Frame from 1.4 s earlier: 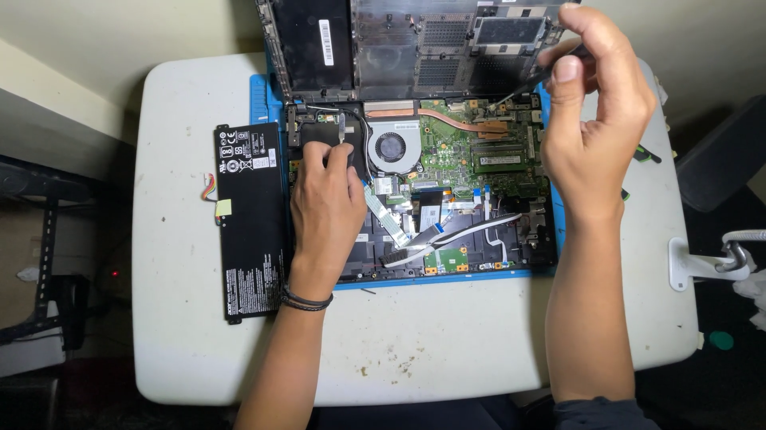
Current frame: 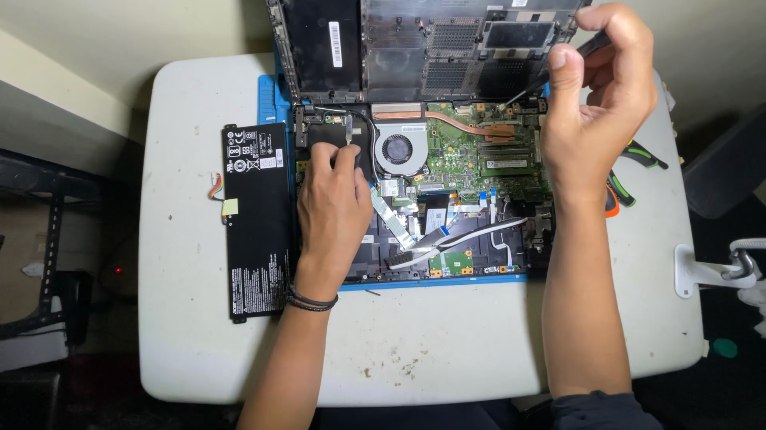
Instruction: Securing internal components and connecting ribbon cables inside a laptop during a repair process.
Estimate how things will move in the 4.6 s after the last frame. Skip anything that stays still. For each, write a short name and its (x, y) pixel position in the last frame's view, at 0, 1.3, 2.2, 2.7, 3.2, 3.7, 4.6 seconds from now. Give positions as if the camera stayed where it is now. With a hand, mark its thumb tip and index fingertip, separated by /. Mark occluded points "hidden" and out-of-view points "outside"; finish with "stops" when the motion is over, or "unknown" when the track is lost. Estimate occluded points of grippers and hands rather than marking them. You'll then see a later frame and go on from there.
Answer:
precision screwdriver with blue cap: (551, 74) (539, 83) (556, 84) (549, 85) (545, 87) (544, 84) (559, 88)
right hand: (566, 45)/(581, 25) (556, 50)/(560, 52) (583, 46)/(577, 54) (572, 50)/(572, 69) (574, 58)/(568, 41) (547, 47)/(571, 73) (578, 53)/(590, 52)

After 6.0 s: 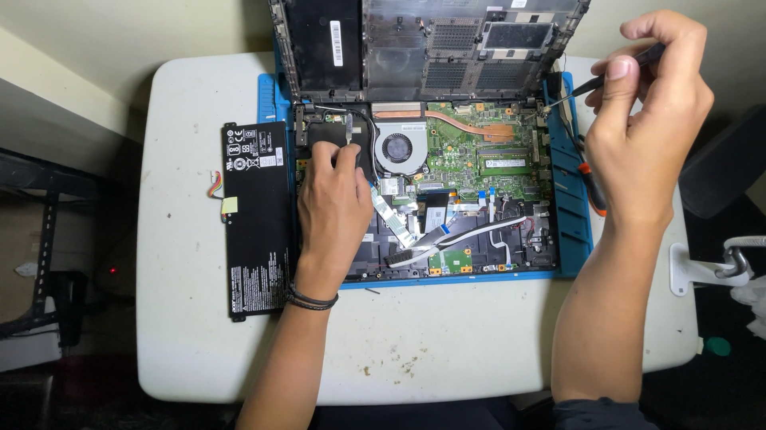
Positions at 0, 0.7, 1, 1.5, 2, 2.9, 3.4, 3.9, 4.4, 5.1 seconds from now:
right hand: (632, 61)/(630, 41) (617, 52)/(622, 32) (652, 49)/(643, 14) (643, 71)/(650, 12) (632, 68)/(638, 21) (637, 73)/(646, 28) (629, 72)/(640, 36) (636, 70)/(631, 48) (642, 66)/(638, 58) (632, 56)/(629, 55)

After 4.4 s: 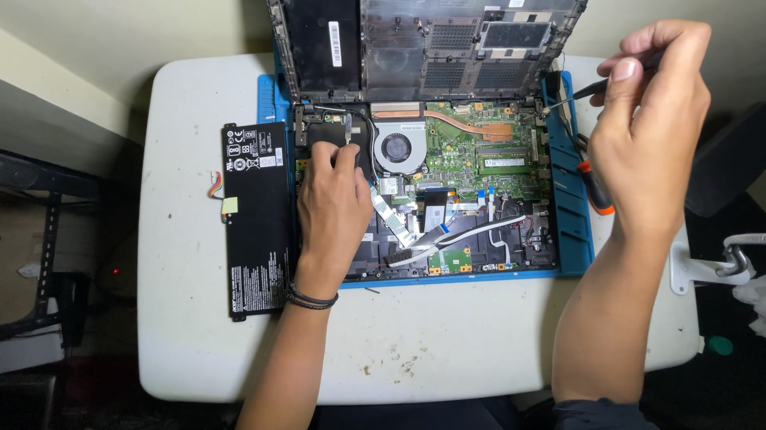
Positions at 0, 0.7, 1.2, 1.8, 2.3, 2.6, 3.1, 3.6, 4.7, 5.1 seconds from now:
precision screwdriver with blue cap: (602, 86) (596, 83) (580, 82) (582, 85) (591, 85) (535, 103) (484, 133) (454, 135) (309, 187) (318, 192)
white ribbon cable with blue ends: (400, 233) (400, 233) (400, 233) (400, 233) (400, 233) (400, 233) (400, 233) (400, 233) (397, 229) (392, 217)
metal spudger: (348, 133) (348, 133) (348, 132) (348, 133) (349, 132) (360, 137) (357, 137) (357, 179) stops
left hand: (354, 171)/(353, 153) (353, 172)/(353, 153) (354, 171)/(353, 153) (354, 171)/(353, 154) (355, 170)/(354, 151) (356, 167)/(359, 152) (355, 158)/(372, 147) (363, 156)/(377, 149) (255, 132)/(280, 124) (259, 136)/(280, 128)
right hand: (639, 64)/(636, 56) (629, 54)/(627, 53) (602, 52)/(610, 64) (605, 56)/(615, 60) (626, 40)/(646, 55) (576, 54)/(591, 61) (535, 108)/(530, 103) (497, 119)/(495, 111) (401, 215)/(409, 209) (395, 229)/(415, 227)

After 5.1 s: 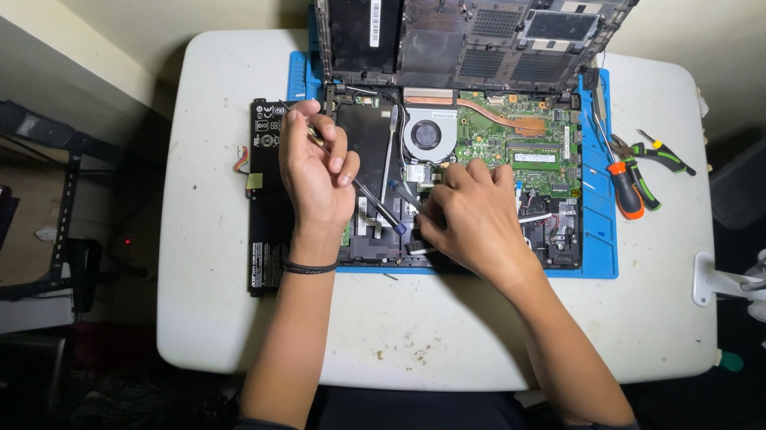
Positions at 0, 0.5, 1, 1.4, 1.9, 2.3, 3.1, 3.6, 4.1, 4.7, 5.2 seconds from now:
precision screwdriver with blue cap: (347, 174) (352, 177) (369, 197) (381, 204) (349, 184) (344, 181) stops
white ribbon cable with blue ends: (416, 205) (446, 178) (476, 169) (442, 174) (371, 155) (362, 146) stops
wide black ribbon cable: (461, 189) (461, 189) (461, 189) hidden hidden hidden hidden (436, 196) (430, 199) (440, 195) (453, 187)
left hand: (293, 113)/(314, 106) (311, 111)/(330, 104) (364, 122)/(381, 117) (415, 155)/(420, 143) (351, 120)/(349, 120) (336, 116)/(334, 118) stops
right hand: (420, 218)/(440, 218) (450, 179)/(448, 184) (479, 173)/(482, 181) (447, 176)/(451, 187) (433, 190)/(436, 192) (468, 182)/(468, 180) (467, 187)/(466, 186) (433, 202)/(427, 194) (420, 209)/(409, 196) (419, 199)/(426, 196) (438, 183)/(442, 179)

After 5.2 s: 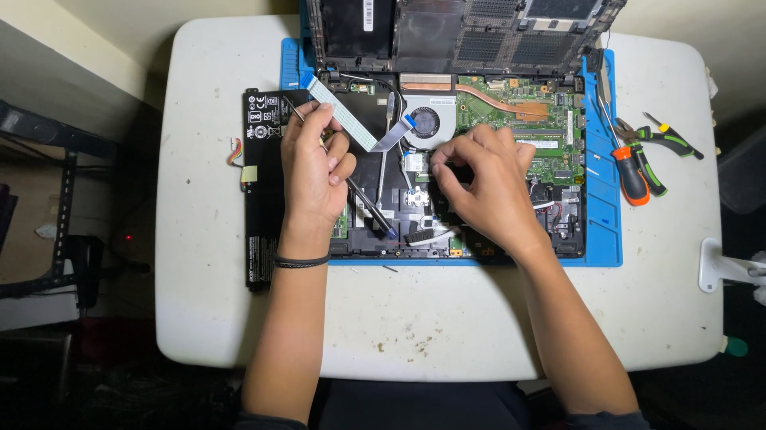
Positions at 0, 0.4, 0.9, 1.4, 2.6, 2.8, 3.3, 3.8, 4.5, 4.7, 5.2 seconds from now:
precision screwdriver with blue cap: (341, 171) (342, 171) (346, 172) (348, 172) (345, 173) (357, 180) (362, 175) (387, 147) (530, 137) (529, 140) (492, 151)
white ribbon cable with blue ends: (360, 135) (362, 135) (373, 135) (380, 135) (375, 133) (405, 132) (490, 174) (488, 209) stops
wide black ribbon cable: (452, 177) (463, 172) (469, 175) (478, 198) (468, 175) stops
left hand: (328, 107)/(327, 108) (329, 107)/(328, 109) (337, 109)/(336, 111) (340, 110)/(337, 112) (336, 109)/(335, 111) (357, 113)/(354, 117) (320, 103)/(332, 107) (315, 116)/(325, 123) (406, 173)/(411, 155) (402, 175)/(404, 156) (396, 171)/(398, 160)
right hand: (437, 172)/(441, 169) (447, 164)/(448, 160) (478, 186)/(483, 184) (477, 211)/(490, 214) (446, 167)/(449, 158) (438, 163)/(444, 141) (510, 132)/(498, 139) (443, 182)/(439, 154) (581, 126)/(571, 129) (583, 129)/(573, 130) (550, 149)/(541, 138)

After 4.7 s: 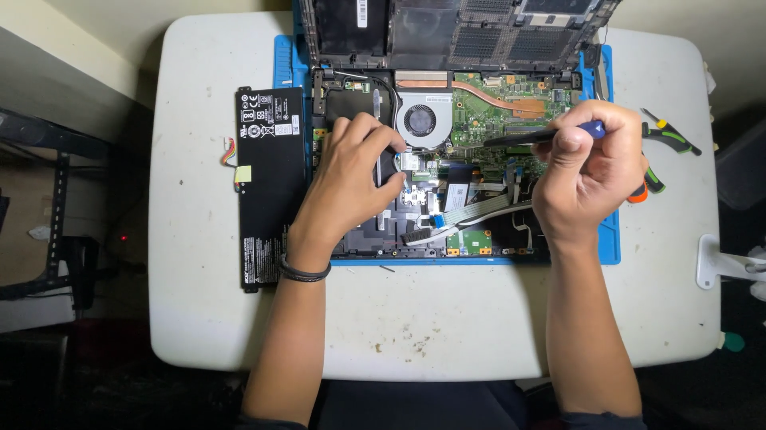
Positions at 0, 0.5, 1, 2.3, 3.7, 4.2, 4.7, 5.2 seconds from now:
precision screwdriver with blue cap: (524, 139) (487, 150) (466, 140) (435, 127) (453, 134) (460, 130) (481, 124) (525, 109)
left hand: (397, 174)/(398, 154) (391, 170)/(393, 158) (392, 169)/(388, 158) (443, 135)/(447, 122) (380, 124)/(394, 117) (379, 129)/(392, 126) (381, 148)/(402, 136) (414, 160)/(420, 157)
right hand: (579, 127)/(569, 127) (546, 148)/(537, 136) (504, 123)/(494, 127) (465, 104)/(427, 82) (509, 148)/(466, 125) (459, 119)/(492, 109) (509, 104)/(521, 105) (546, 80)/(577, 80)

